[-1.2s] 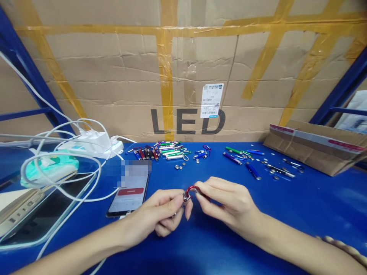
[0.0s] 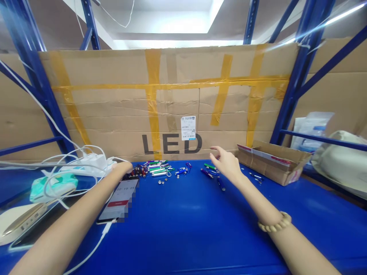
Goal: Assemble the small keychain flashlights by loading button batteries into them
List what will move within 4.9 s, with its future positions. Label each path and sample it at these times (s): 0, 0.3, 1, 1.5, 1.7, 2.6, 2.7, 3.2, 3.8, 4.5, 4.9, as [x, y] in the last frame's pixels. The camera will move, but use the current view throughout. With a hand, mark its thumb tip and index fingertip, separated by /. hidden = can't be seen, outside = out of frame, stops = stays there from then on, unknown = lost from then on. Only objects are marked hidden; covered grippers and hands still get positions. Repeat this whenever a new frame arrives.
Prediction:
purple keychain flashlight: [207, 173] [207, 173] [206, 174] [191, 175] [179, 181] [160, 184] [168, 184] [164, 208] [164, 188] [164, 192] [161, 193]
right hand: [212, 155]/[210, 149] [225, 157]/[222, 155] [229, 158]/[225, 157] [223, 172]/[219, 169] [219, 171]/[217, 167] [200, 158]/[196, 158] [184, 174]/[179, 173] [169, 196]/[177, 212] [172, 186]/[171, 193] [169, 192]/[166, 190] [167, 197]/[164, 194]

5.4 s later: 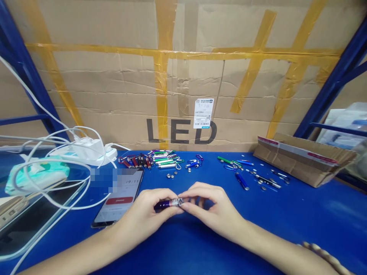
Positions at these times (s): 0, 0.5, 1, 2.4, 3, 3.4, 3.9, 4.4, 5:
purple keychain flashlight: [169, 203] [173, 202] [183, 191] [196, 191] [181, 166] [183, 188] [173, 187] [173, 198] [178, 206]
silver button battery: hidden hidden hidden hidden hidden hidden [196, 182] [192, 186] [185, 203]
left hand: [182, 207]/[179, 211] [180, 202]/[187, 211] [185, 193]/[186, 201] [204, 187]/[202, 196] [185, 169]/[187, 169] [189, 192]/[190, 189] [182, 198]/[180, 188] [178, 207]/[179, 198] [186, 216]/[184, 204]
right hand: [181, 204]/[176, 201] [180, 199]/[177, 202] [188, 189]/[199, 203] [210, 169]/[217, 183] [213, 172]/[219, 182] [204, 179]/[201, 171] [197, 183]/[195, 182] [193, 187]/[192, 187] [194, 205]/[189, 206]

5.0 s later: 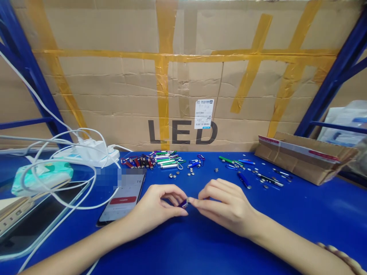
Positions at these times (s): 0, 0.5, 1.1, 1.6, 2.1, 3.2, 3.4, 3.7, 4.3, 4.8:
silver button battery: hidden hidden [193, 179] [197, 186] [191, 185] [189, 194] [189, 194] hidden hidden hidden
left hand: [190, 213]/[187, 202] [187, 210]/[187, 202] [186, 201]/[183, 193] [187, 194]/[184, 190] [191, 200]/[186, 193] [188, 204]/[192, 200] [188, 204]/[192, 198] [188, 206]/[194, 199] [188, 214]/[189, 210] [191, 217]/[193, 211]
right hand: [197, 203]/[193, 203] [195, 206]/[188, 201] [195, 181]/[192, 179] [196, 186]/[196, 185] [192, 187]/[189, 187] [193, 199]/[187, 196] [194, 199]/[187, 197] [193, 203]/[190, 202] [203, 182]/[197, 175] [193, 185]/[188, 174]

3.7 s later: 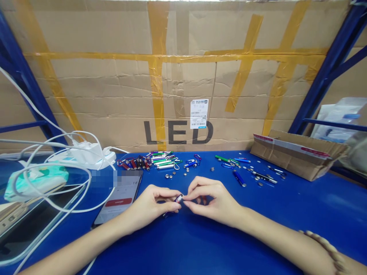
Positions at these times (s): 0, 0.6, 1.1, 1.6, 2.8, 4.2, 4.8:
purple keychain flashlight: [174, 202] [177, 205] [180, 207] [180, 208] [178, 203] [174, 206] [175, 210]
silver button battery: [185, 174] [185, 174] [185, 174] [190, 185] [183, 195] [183, 194] [183, 202]
left hand: [182, 206]/[188, 199] [182, 213]/[183, 210] [185, 217]/[187, 210] [185, 220]/[187, 211] [183, 212]/[186, 203] [184, 207]/[188, 205] [185, 210]/[190, 207]
right hand: [187, 203]/[184, 202] [197, 182]/[191, 175] [188, 185]/[183, 174] [190, 185]/[190, 185] [187, 197]/[182, 198] [186, 197]/[182, 198] [185, 208]/[188, 213]

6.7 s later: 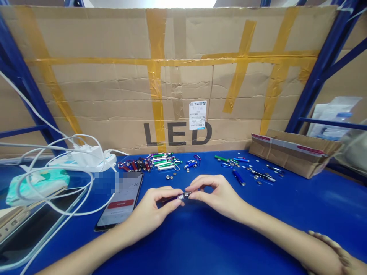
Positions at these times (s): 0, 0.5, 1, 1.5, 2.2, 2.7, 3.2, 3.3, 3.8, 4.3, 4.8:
purple keychain flashlight: [174, 199] [178, 203] [180, 204] [177, 200] [182, 208] [178, 203] [185, 213] [185, 214] [177, 200] [163, 190] [164, 197]
small flashlight end cap: [187, 195] [188, 199] [188, 202] [189, 197] [190, 204] [189, 201] [192, 211] [191, 210] [189, 197] [172, 183] [165, 183]
left hand: [183, 199]/[189, 201] [181, 204]/[193, 205] [176, 206]/[189, 206] [181, 203]/[192, 199] [180, 210]/[191, 206] [183, 205]/[193, 207] [185, 217]/[201, 202] [181, 214]/[199, 202] [183, 201]/[190, 191] [173, 186]/[176, 185] [171, 179]/[173, 185]
right hand: [188, 194]/[185, 193] [187, 201]/[193, 207] [186, 206]/[195, 214] [184, 203]/[192, 207] [188, 205]/[197, 219] [190, 205]/[194, 215] [187, 215]/[197, 234] [186, 215]/[198, 233] [192, 181]/[194, 207] [201, 162]/[195, 155] [202, 163]/[199, 162]

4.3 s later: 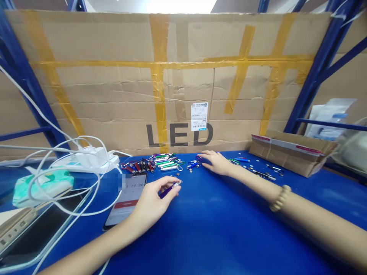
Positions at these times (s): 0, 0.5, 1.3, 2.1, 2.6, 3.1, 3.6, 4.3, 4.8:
purple keychain flashlight: [170, 189] [171, 197] [168, 196] [169, 193] [173, 200] [179, 206] [174, 198] [171, 196] [176, 200]
small flashlight end cap: [179, 183] [175, 182] [174, 180] [172, 185] [176, 191] [182, 200] [176, 190] [173, 187] [179, 195]
purple carabiner clip: hidden [204, 164] [206, 177] [187, 200] [190, 205] [194, 216] [193, 204] [196, 195] [191, 196]
left hand: [180, 186]/[182, 184] [178, 179]/[179, 185] [182, 181]/[178, 190] [185, 189]/[174, 196] [188, 195]/[179, 204] [191, 202]/[183, 210] [188, 194]/[180, 203] [189, 192]/[179, 199] [191, 197]/[185, 208]
right hand: [203, 162]/[198, 156] [204, 164]/[201, 162] [202, 167]/[199, 169] [191, 204]/[185, 197] [189, 213]/[184, 201] [191, 223]/[190, 226] [189, 210]/[186, 214] [191, 189]/[186, 202] [189, 199]/[185, 203]

